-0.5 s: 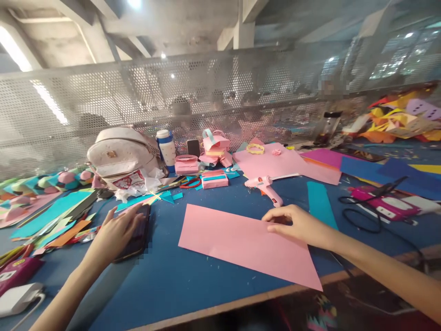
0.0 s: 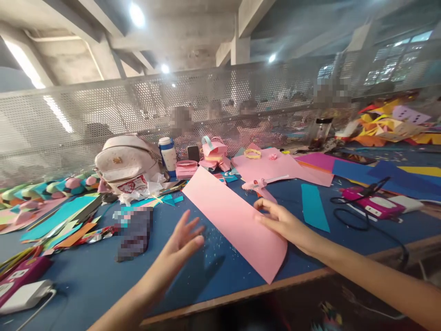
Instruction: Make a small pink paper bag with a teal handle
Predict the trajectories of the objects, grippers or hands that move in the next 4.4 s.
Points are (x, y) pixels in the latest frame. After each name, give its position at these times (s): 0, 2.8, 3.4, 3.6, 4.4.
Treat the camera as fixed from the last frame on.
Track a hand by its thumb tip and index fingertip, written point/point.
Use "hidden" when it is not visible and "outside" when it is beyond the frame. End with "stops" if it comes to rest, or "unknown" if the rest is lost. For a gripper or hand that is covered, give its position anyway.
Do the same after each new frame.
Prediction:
pink paper sheet with center crease: (236, 221) (219, 225) (220, 228) (217, 230) (199, 240)
left hand: (199, 228)/(189, 206) (194, 218)/(200, 218) (196, 227)/(201, 226) (194, 229)/(200, 228) (179, 222)/(185, 220)
right hand: (254, 214)/(253, 213) (241, 209)/(256, 213) (243, 217)/(260, 221) unknown

